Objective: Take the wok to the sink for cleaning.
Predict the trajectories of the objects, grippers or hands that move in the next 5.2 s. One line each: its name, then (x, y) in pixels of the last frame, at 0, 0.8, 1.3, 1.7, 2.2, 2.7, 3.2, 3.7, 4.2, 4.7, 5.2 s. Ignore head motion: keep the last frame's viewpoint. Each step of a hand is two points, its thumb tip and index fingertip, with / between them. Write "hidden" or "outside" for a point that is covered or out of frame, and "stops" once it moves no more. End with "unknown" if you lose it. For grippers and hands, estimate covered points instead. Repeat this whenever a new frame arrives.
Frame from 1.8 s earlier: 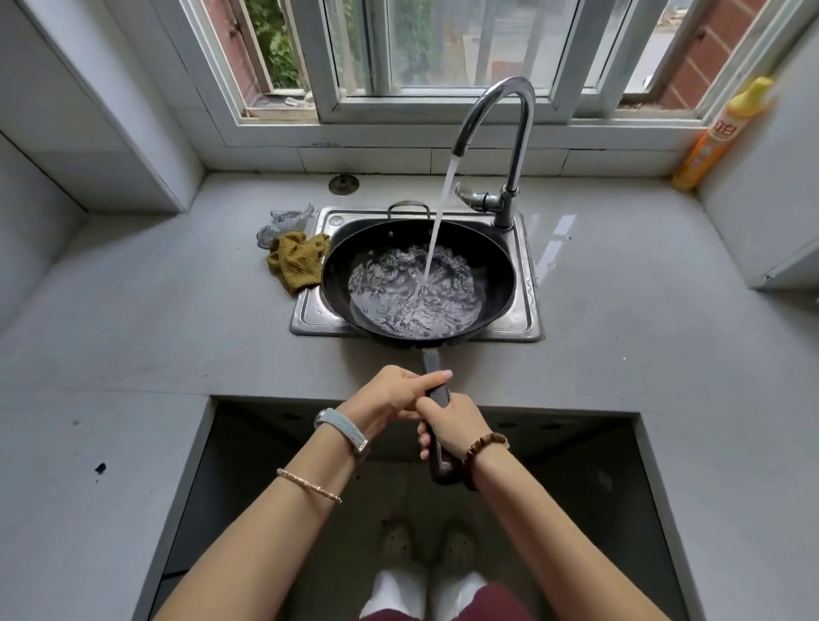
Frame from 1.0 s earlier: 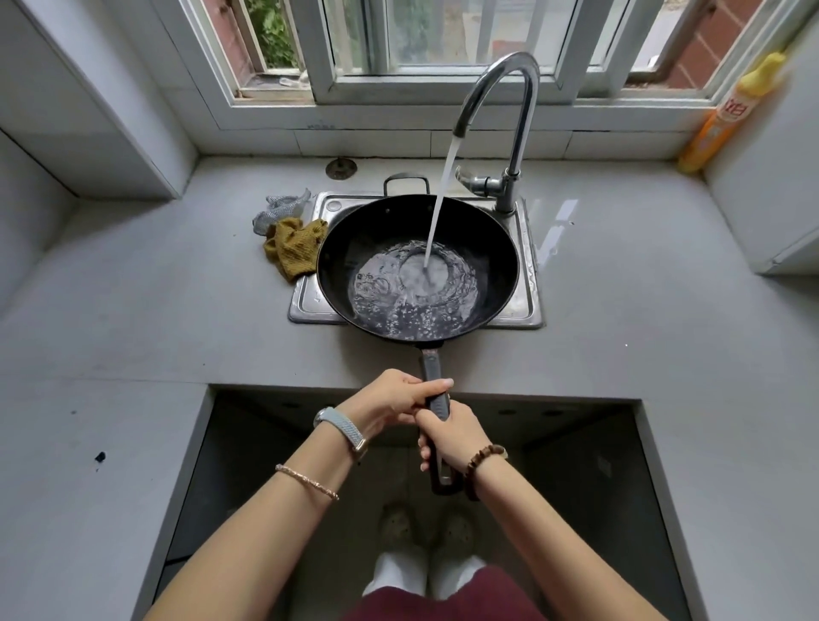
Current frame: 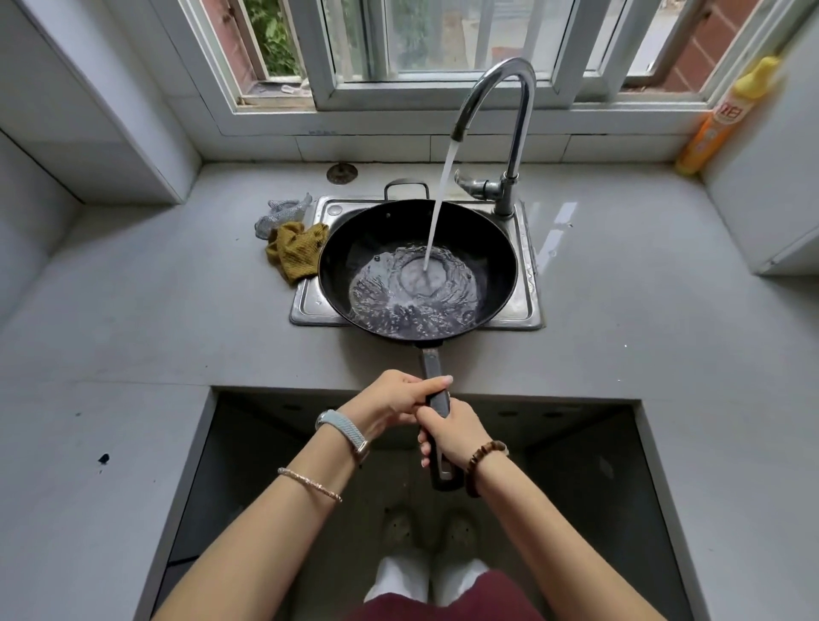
black wok with long handle: (417, 273) (417, 271) (420, 276) (421, 277) (420, 277) (422, 282) (420, 278) (423, 280) (419, 276) (423, 269) (410, 246)
left hand: (453, 378)/(438, 400) (453, 382)/(436, 403) (455, 335)/(434, 363) (453, 391)/(436, 407) (453, 352)/(431, 373) (452, 407)/(438, 421) (453, 378)/(433, 399) (454, 393)/(444, 415) (453, 348)/(434, 374) (469, 329)/(477, 340) (448, 318)/(452, 333)
right hand: (419, 413)/(413, 415) (419, 418)/(412, 417) (414, 363)/(414, 377) (409, 428)/(401, 426) (410, 382)/(409, 395) (413, 445)/(406, 440) (412, 413)/(411, 418) (416, 429)/(410, 431) (408, 376)/(407, 386) (419, 351)/(431, 345) (410, 333)/(422, 330)

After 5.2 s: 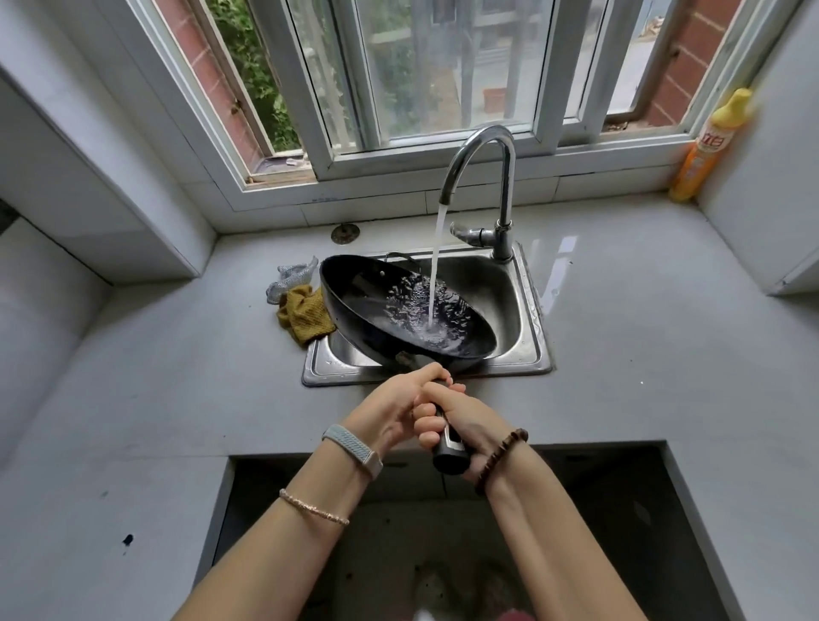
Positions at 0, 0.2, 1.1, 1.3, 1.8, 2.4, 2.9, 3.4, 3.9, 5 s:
black wok with long handle: (404, 314) (388, 305) (326, 246) (330, 245) (388, 297) (414, 299) stops
left hand: (450, 378)/(453, 395) (432, 379)/(435, 390) (385, 377)/(381, 395) (388, 376)/(380, 394) (429, 390)/(435, 411) (450, 388)/(451, 405) (448, 390)/(441, 414) (433, 398)/(434, 413) (449, 398)/(433, 415) (428, 400)/(412, 417)
right hand: (411, 399)/(421, 398) (400, 396)/(421, 397) (350, 411)/(383, 423) (356, 412)/(388, 424) (401, 432)/(403, 430) (422, 428)/(422, 422) (410, 429)/(413, 415) (399, 428)/(396, 418) (406, 425)/(405, 417) (395, 424)/(394, 420)

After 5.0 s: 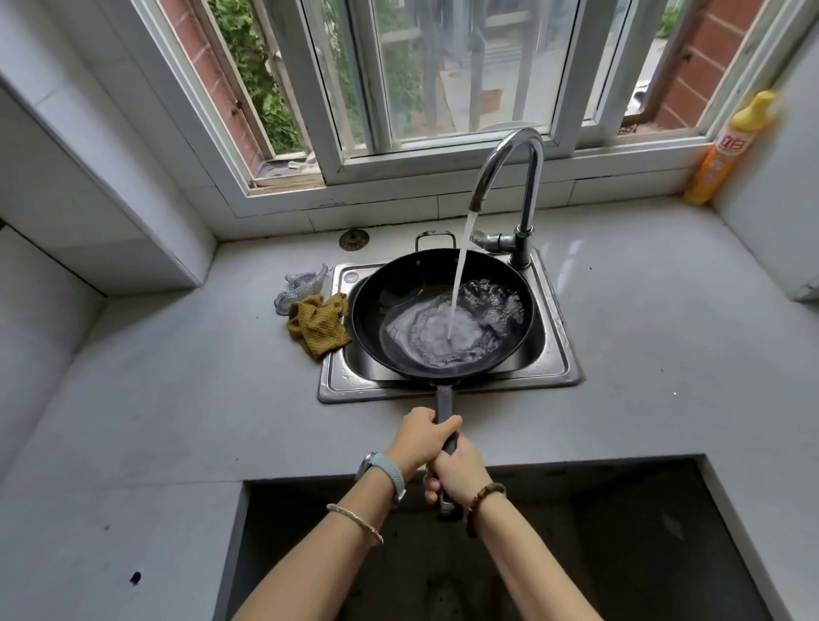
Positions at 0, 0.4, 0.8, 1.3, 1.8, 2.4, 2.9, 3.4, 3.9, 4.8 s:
black wok with long handle: (442, 316) (436, 314) (445, 312) (434, 312) (440, 314) (437, 315) (435, 315) (434, 316) (426, 319) (380, 302)
left hand: (460, 418)/(444, 437) (451, 423)/(434, 440) (468, 418)/(459, 435) (445, 419)/(426, 438) (467, 417)/(458, 433) (455, 420)/(446, 439) (455, 418)/(444, 440) (461, 421)/(446, 439) (450, 426)/(433, 442) (421, 439)/(409, 443)
right hand: (428, 447)/(426, 442) (417, 451)/(419, 438) (447, 450)/(440, 453) (415, 449)/(415, 440) (447, 444)/(438, 450) (431, 452)/(424, 453) (431, 447)/(427, 450) (427, 447)/(427, 446) (426, 446)/(416, 448) (390, 474)/(384, 483)

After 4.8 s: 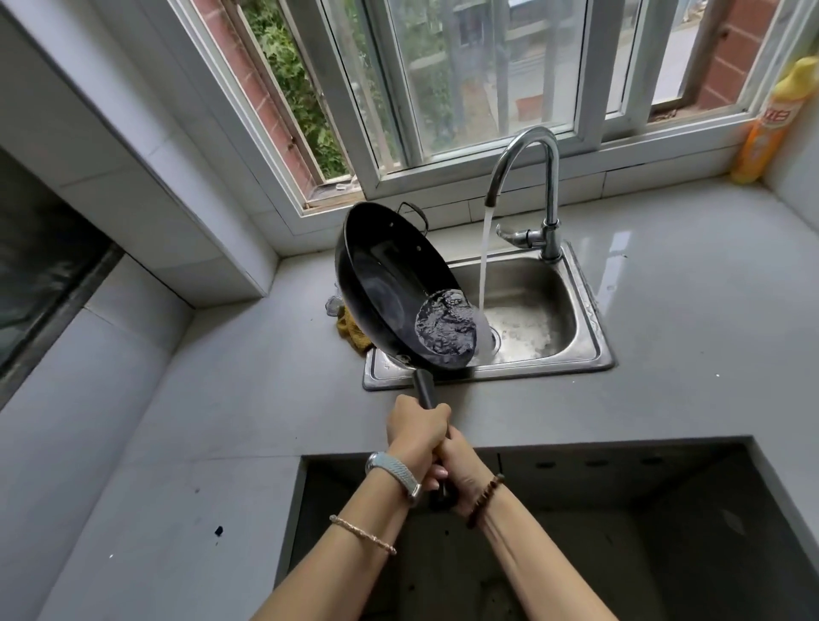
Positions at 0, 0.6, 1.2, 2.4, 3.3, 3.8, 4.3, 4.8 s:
black wok with long handle: (404, 289) (375, 242) (391, 228) (368, 265) (392, 306) (453, 324) (475, 332) (475, 333)
left hand: (445, 409)/(437, 414) (423, 384)/(409, 380) (429, 381)/(404, 369) (462, 365)/(452, 384) (431, 399)/(436, 417) (484, 406)/(472, 422) (506, 406)/(494, 420) (510, 405)/(501, 424)
right hand: (417, 436)/(410, 441) (399, 408)/(402, 422) (422, 419)/(440, 448) (424, 438)/(440, 422) unknown

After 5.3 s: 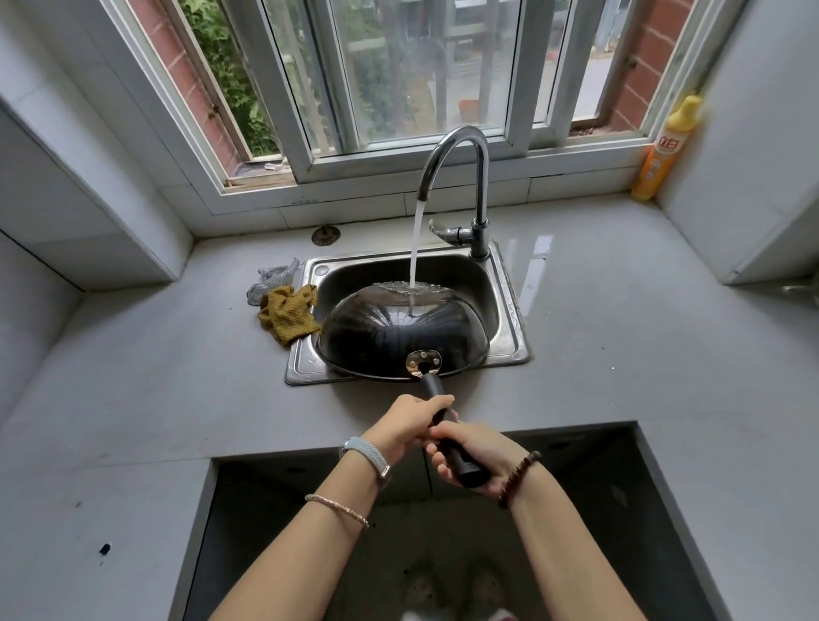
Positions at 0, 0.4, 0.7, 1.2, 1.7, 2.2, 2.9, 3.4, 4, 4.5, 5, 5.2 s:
black wok with long handle: (402, 330) (393, 318) (398, 298) (425, 254) (440, 248) (430, 250) (394, 273) (385, 257) (388, 247) (407, 241) (413, 249) (410, 268)
left hand: (452, 400)/(456, 419) (449, 379)/(445, 397) (461, 347)/(464, 371) (498, 298)/(488, 318) (507, 296)/(500, 312) (490, 306)/(486, 322) (424, 307)/(439, 323) (390, 287)/(408, 306) (399, 256)/(404, 283) (437, 255)/(441, 275) (471, 271)/(464, 288) (467, 303)/(466, 323)
right hand: (427, 433)/(422, 435) (428, 401)/(428, 408) (443, 365)/(446, 368) unknown

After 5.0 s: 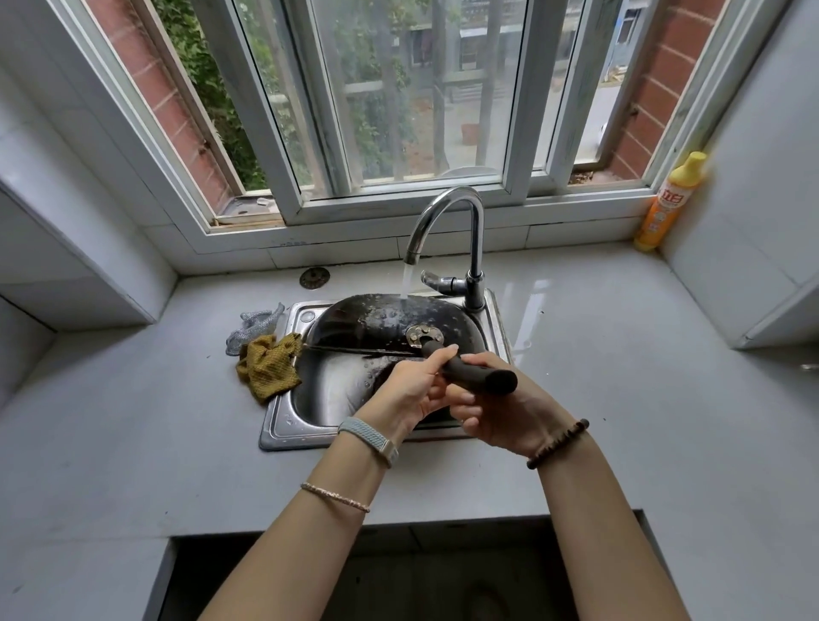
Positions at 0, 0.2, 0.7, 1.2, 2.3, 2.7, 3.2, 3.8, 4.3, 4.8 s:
black wok with long handle: (394, 327) (391, 347) (362, 395) (356, 412) (376, 397) (394, 367) (419, 330) (421, 327) (391, 360) (365, 384)
left hand: (459, 348)/(451, 365) (454, 384)/(453, 405) (419, 465)/(428, 478) (412, 507)/(411, 521) (451, 485)/(426, 506) (477, 431)/(465, 453) (499, 390)/(488, 406) (502, 385)/(493, 400) (461, 429)/(459, 442) (419, 458)/(417, 466)
right hand: (455, 356)/(440, 380) (443, 403)/(427, 425) (390, 508)/(387, 512) (374, 540)/(366, 558) (418, 525)/(423, 516) (445, 469)/(454, 463) unknown

